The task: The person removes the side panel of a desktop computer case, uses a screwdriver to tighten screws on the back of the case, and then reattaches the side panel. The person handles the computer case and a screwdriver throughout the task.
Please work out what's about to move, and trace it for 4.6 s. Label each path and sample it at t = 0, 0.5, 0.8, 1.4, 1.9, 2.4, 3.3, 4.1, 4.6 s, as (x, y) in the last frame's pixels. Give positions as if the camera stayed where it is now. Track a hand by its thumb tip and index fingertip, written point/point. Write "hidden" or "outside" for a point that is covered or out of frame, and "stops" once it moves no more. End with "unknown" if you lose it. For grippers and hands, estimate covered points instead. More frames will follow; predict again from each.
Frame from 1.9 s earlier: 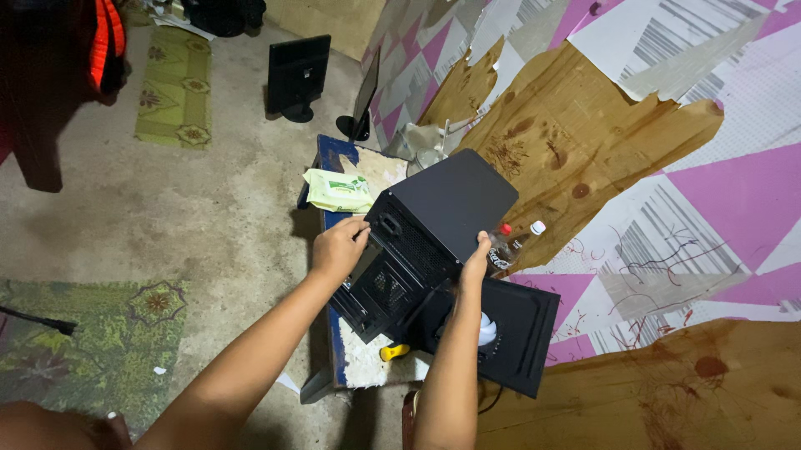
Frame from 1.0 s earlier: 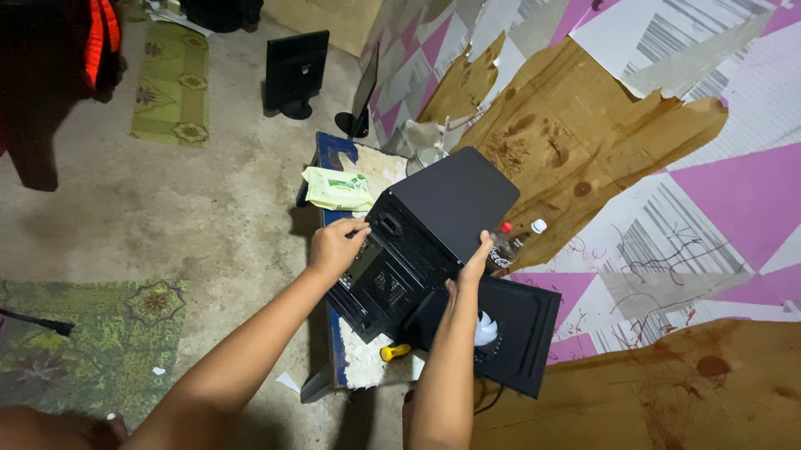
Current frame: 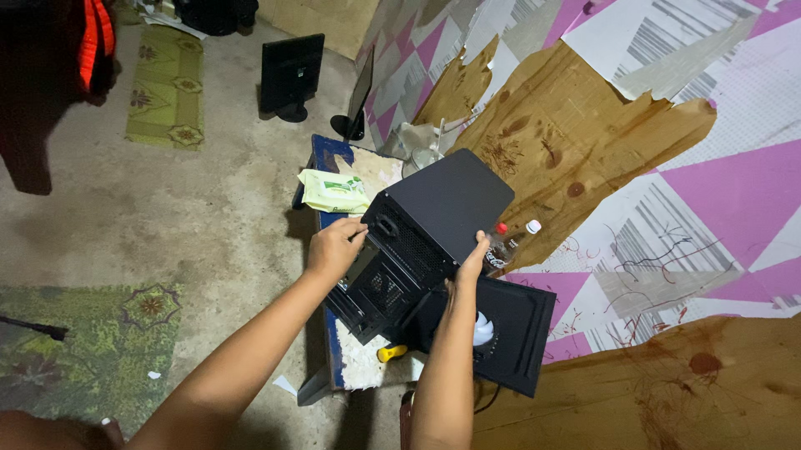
black desktop computer case: (418, 243) (419, 242) (421, 243) (418, 244) (417, 243) (419, 248) (426, 268) (434, 262) (434, 262)
yellow and black screwdriver: (393, 352) (393, 352) (393, 352) (393, 352) (393, 352) (393, 352) hidden (354, 337) (336, 270)
left hand: (365, 232)/(364, 225) (365, 231)/(360, 225) (366, 230)/(362, 224) (365, 233)/(359, 213) (365, 235)/(359, 216) (368, 250)/(362, 206) (348, 277)/(342, 234) (343, 277)/(338, 262) (312, 239)/(313, 261)
right hand: (482, 233)/(466, 228) (482, 232)/(464, 227) (482, 233)/(464, 228) (479, 234)/(468, 230) (479, 233)/(468, 230) (487, 241)/(475, 242) (384, 349)/(390, 347) (351, 346)/(353, 326) (339, 298)/(350, 260)

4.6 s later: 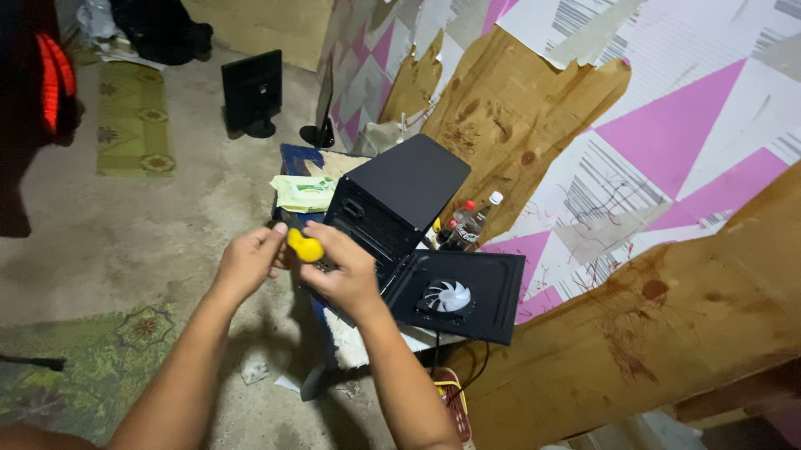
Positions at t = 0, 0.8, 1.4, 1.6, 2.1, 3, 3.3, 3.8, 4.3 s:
yellow and black screwdriver: (300, 244) (266, 212) (280, 239) (283, 246) (286, 248) (288, 248) (289, 245) (292, 245) (297, 241)
left hand: (281, 228)/(286, 249) (264, 232)/(264, 212) (274, 260)/(265, 246) (275, 266)/(263, 248) (280, 267)/(267, 249) (283, 265)/(268, 248) (282, 261)/(269, 250) (283, 262)/(272, 247) (288, 266)/(286, 239)
right hand: (306, 266)/(309, 231) (363, 178)/(363, 166) (362, 183)/(377, 180) stops

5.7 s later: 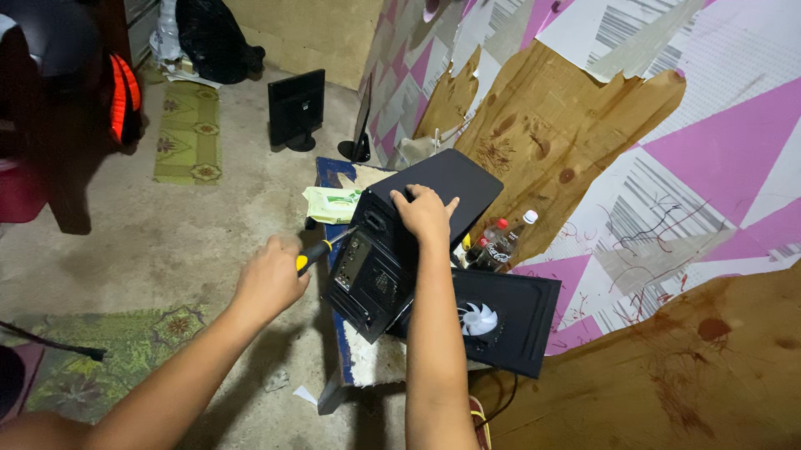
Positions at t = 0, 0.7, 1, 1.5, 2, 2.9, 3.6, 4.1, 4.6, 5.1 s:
left hand: (304, 273)/(295, 249) (302, 273)/(303, 245) (301, 272)/(299, 251) (304, 269)/(299, 255) (297, 274)/(303, 243) (295, 265)/(304, 244) (307, 274)/(306, 253) (296, 271)/(303, 249) (313, 273)/(308, 246) (296, 268)/(313, 242)

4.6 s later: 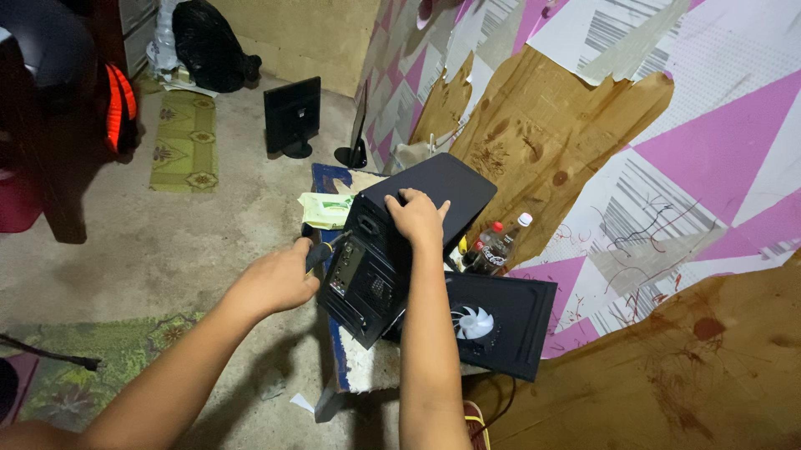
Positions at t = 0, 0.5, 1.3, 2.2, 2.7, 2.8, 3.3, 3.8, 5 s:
left hand: (308, 279)/(302, 252) (290, 274)/(308, 248) (306, 271)/(294, 246) (285, 281)/(290, 256) (311, 274)/(299, 264) (309, 274)/(298, 264) (289, 272)/(303, 251) (311, 263)/(301, 253) (307, 264)/(303, 257)

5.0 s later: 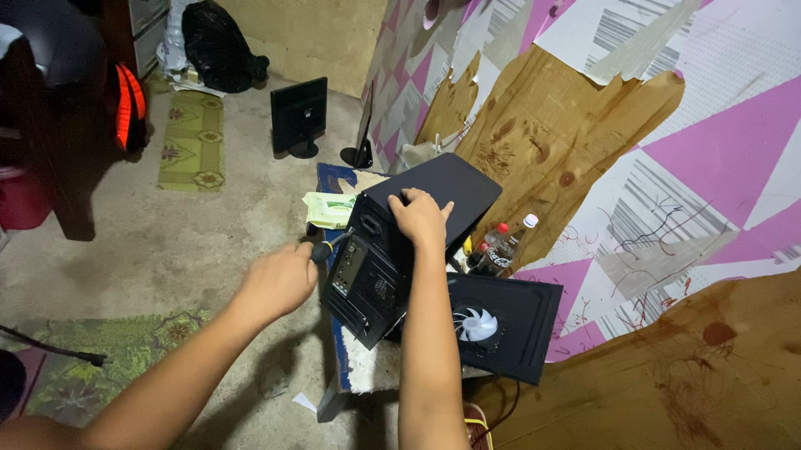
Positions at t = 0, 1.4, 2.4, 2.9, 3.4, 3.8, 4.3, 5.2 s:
left hand: (309, 262)/(306, 255) (291, 271)/(305, 250) (292, 271)/(309, 239) (311, 274)/(304, 239) (292, 270)/(311, 239) (313, 272)/(304, 239) (294, 268)/(307, 232) (309, 277)/(318, 249)

